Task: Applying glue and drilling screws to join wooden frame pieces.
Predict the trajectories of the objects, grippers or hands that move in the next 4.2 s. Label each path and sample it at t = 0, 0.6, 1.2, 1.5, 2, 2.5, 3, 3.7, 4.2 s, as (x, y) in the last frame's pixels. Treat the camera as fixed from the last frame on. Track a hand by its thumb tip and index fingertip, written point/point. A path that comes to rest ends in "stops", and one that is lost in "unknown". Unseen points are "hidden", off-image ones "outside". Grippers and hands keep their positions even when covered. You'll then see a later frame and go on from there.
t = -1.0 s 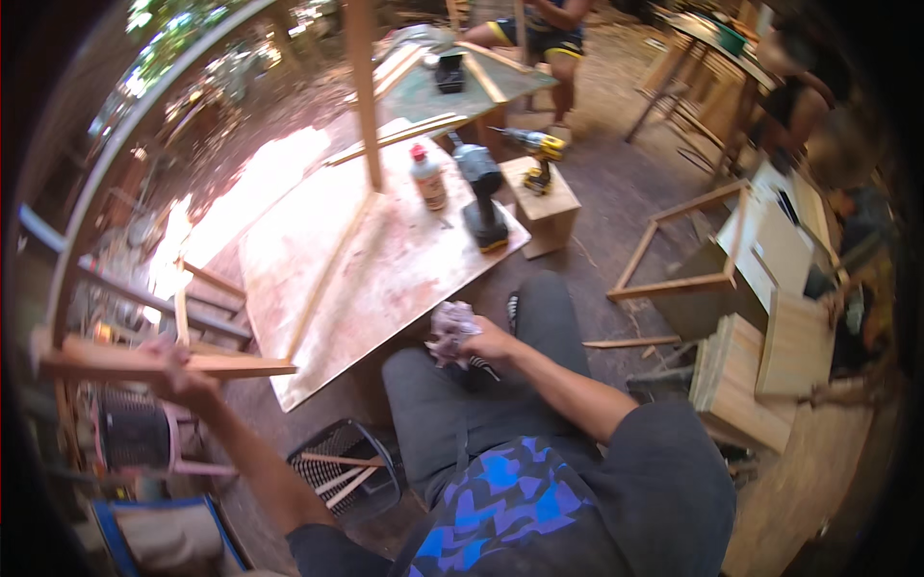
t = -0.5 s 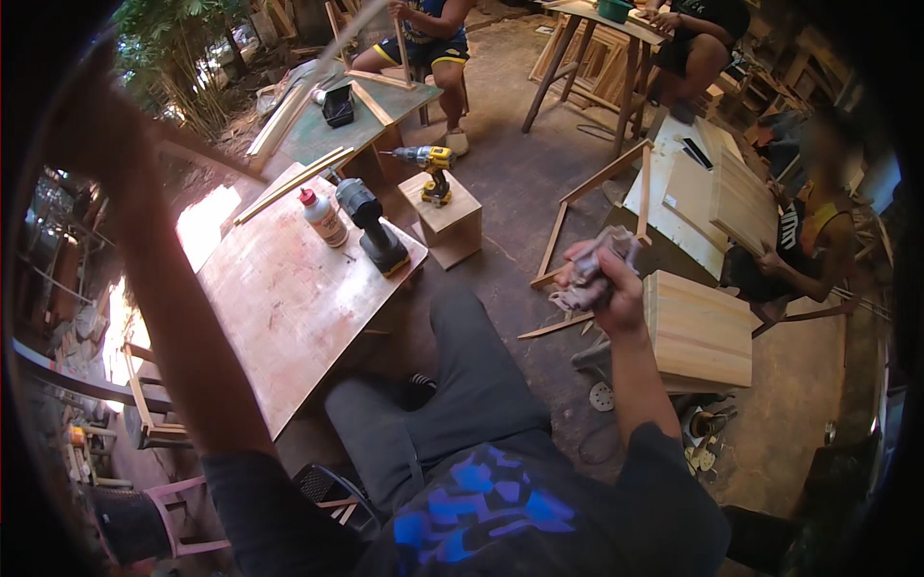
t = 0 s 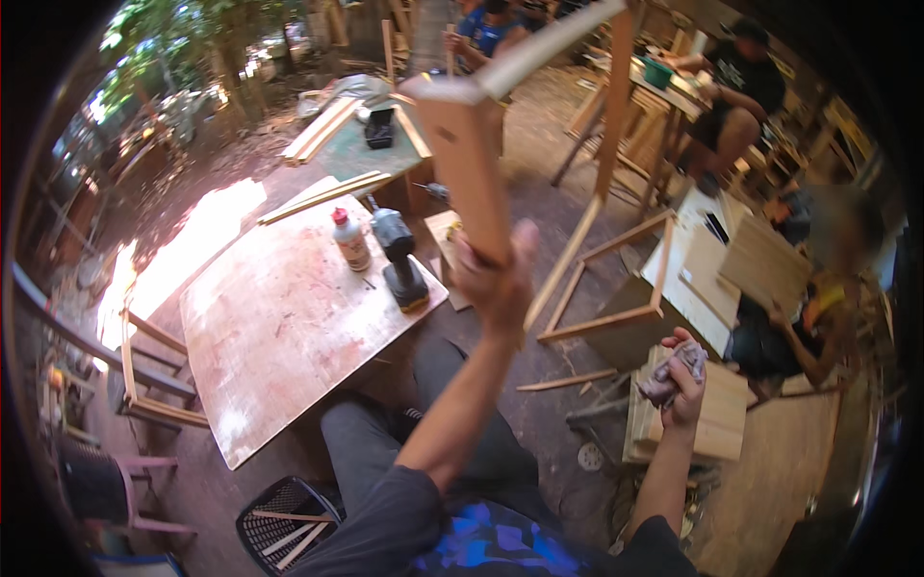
wooden frame assembly: (541, 144) (554, 289) (561, 352) (556, 374) (559, 400) (533, 401) (526, 396) (516, 389) (521, 389)
crumpled pinkish rag: (674, 372) (597, 260) (599, 383) (606, 407) (606, 444) (597, 411) (578, 375) (541, 342) (547, 338)
left hand: (526, 224)/(492, 235) (538, 353)/(515, 351) (405, 441)/(397, 434) (404, 420)/(401, 419) (551, 401)/(557, 395) (542, 402)/(543, 393) (530, 397)/(537, 394) stops
right hand: (673, 360)/(679, 329) (597, 218)/(569, 230) (594, 356)/(577, 366) (594, 386)/(579, 396) (593, 427)/(588, 431) (587, 395)/(580, 398) (604, 352)/(596, 355) (538, 332)/(542, 328) (543, 327)/(547, 328)

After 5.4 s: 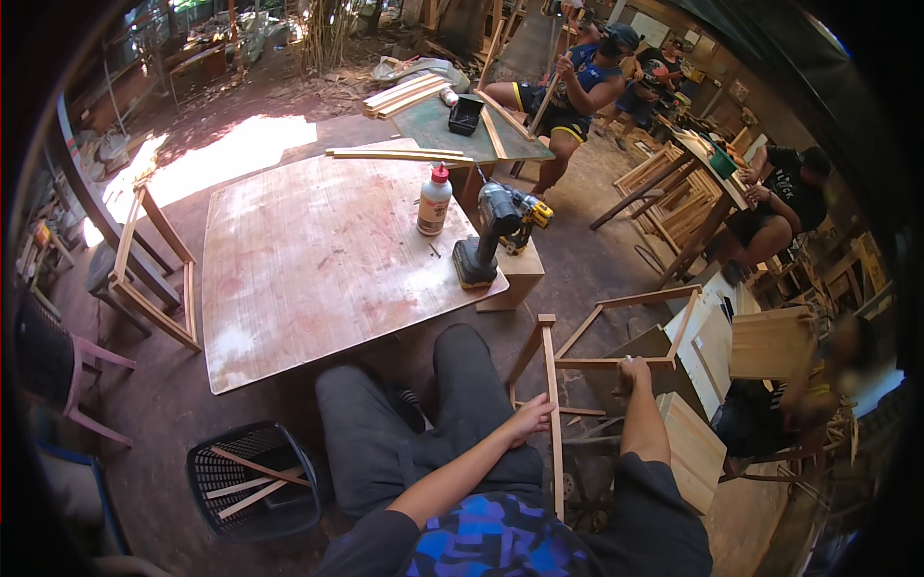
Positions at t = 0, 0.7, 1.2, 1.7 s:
wooden frame assembly: (549, 401) (547, 418) (548, 415) (584, 385)
crumpled pinkish rag: (625, 375) (628, 375) (635, 382) (612, 352)
left hand: (554, 402)/(560, 402) (543, 399)/(538, 389) (542, 399)/(542, 391) (251, 449)/(245, 404)
right hand: (621, 367)/(631, 366) (623, 374)/(644, 366) (634, 377)/(663, 365) (618, 334)/(618, 335)

